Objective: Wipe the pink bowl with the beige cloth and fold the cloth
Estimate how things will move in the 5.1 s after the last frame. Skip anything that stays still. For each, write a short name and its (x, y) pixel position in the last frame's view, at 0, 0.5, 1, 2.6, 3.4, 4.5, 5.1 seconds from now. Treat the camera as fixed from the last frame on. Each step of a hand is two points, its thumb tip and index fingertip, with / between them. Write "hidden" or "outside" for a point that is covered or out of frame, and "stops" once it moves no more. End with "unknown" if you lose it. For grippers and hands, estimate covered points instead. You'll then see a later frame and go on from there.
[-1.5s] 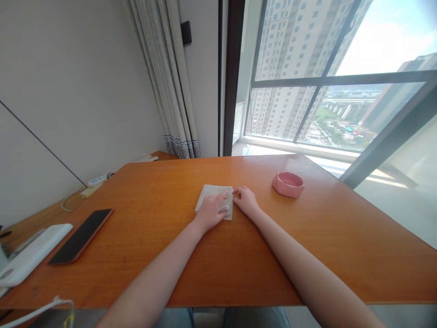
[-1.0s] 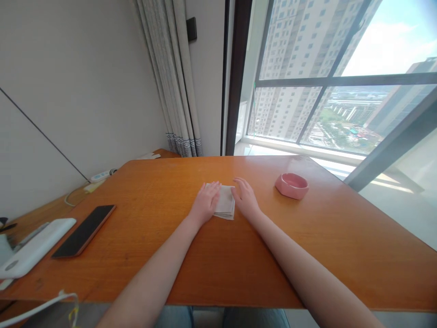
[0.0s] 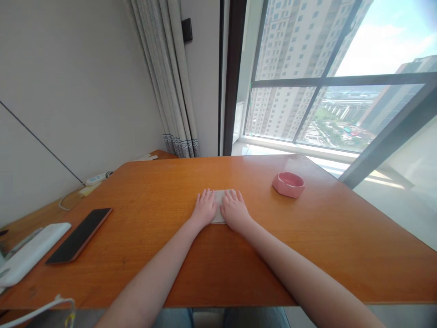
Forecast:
pink bowl: (288, 184) (288, 184) (288, 184) (284, 180) (167, 185) (134, 194) (134, 194)
beige cloth: (218, 206) (293, 216) (320, 220) (320, 220) (320, 220) hidden (141, 236)
left hand: (216, 201)/(215, 192) (220, 208)/(220, 197) (219, 206)/(220, 197) (218, 208)/(223, 201) (176, 196)/(170, 194) (182, 205)/(185, 201) (179, 234)/(179, 215)
right hand: (222, 206)/(221, 198) (283, 219)/(272, 209) (261, 207)/(255, 195) (273, 184)/(278, 190) (234, 193)/(231, 188) unknown

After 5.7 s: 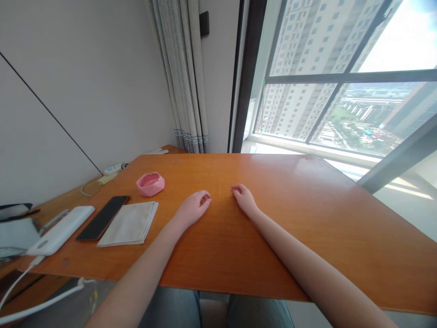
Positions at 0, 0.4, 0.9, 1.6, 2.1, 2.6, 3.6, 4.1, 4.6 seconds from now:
pink bowl: (150, 184) (150, 184) (150, 184) (152, 180) (222, 185) (232, 188) (230, 192) stops
beige cloth: (130, 223) (130, 223) (130, 223) (130, 223) (130, 223) (130, 223) (152, 234) (236, 185) (244, 176)
left hand: (208, 201)/(210, 198) (232, 194)/(233, 192) (233, 195)/(234, 194) (161, 186)/(157, 183) (226, 197)/(223, 197) (237, 203)/(237, 199) (148, 229)/(142, 225) (222, 183)/(215, 175) (213, 181)/(209, 178)
right hand: (235, 192)/(232, 190) (230, 189)/(227, 189) (231, 188)/(228, 191) (230, 186)/(227, 189) (241, 181)/(236, 177) (239, 192)/(233, 186) (239, 189)/(234, 184) (253, 169)/(230, 173) (247, 177)/(245, 172)

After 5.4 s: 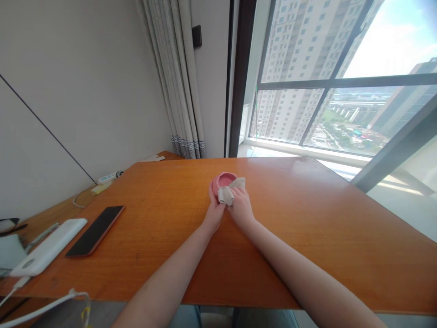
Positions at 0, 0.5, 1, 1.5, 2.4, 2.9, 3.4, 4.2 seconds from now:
pink bowl: (225, 184) (219, 185) (215, 184) (214, 182) (220, 180) (218, 184) (222, 186) (220, 187)
left hand: (228, 197)/(213, 182) (217, 194)/(210, 178) (217, 192)/(210, 182) (218, 192)/(210, 186) (222, 190)/(212, 182) (218, 189)/(212, 187) (220, 189)/(217, 191) (216, 189)/(212, 187)

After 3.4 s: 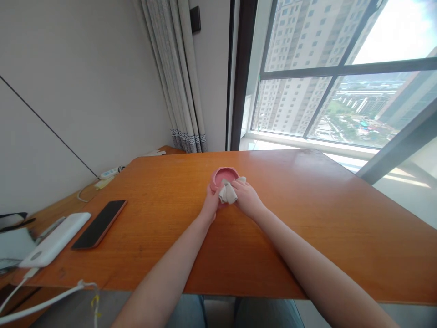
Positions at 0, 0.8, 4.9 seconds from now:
pink bowl: (224, 179) (221, 181) (231, 197)
beige cloth: (230, 191) (228, 193) (235, 183)
right hand: (229, 195)/(228, 196) (229, 195)/(226, 196) (234, 184)/(233, 174)

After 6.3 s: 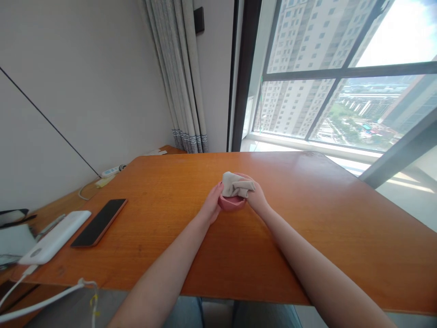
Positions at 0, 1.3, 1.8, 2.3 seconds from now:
pink bowl: (232, 200) (222, 186) (216, 183) (229, 193)
beige cloth: (237, 185) (256, 172) (235, 189) (242, 175)
left hand: (224, 183)/(228, 179) (211, 179)/(217, 177) (213, 180)/(206, 176) (220, 181)/(224, 179)
right hand: (237, 185)/(232, 179) (253, 177)/(247, 172) (234, 188)/(227, 185) (241, 179)/(236, 174)

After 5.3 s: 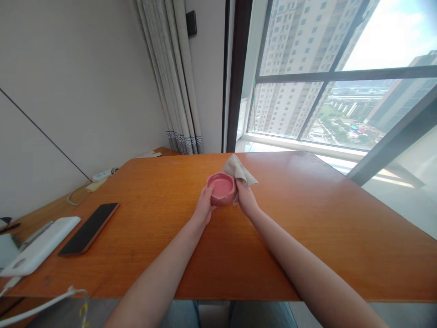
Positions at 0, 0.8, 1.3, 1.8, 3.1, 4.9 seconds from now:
pink bowl: (221, 189) (219, 188) (223, 194) hidden (219, 186) (288, 180)
beige cloth: hidden (238, 183) (240, 178) (238, 183) (237, 186) (227, 206)
left hand: (214, 185)/(214, 185) (206, 180)/(211, 178) (218, 187)/(217, 184) unknown

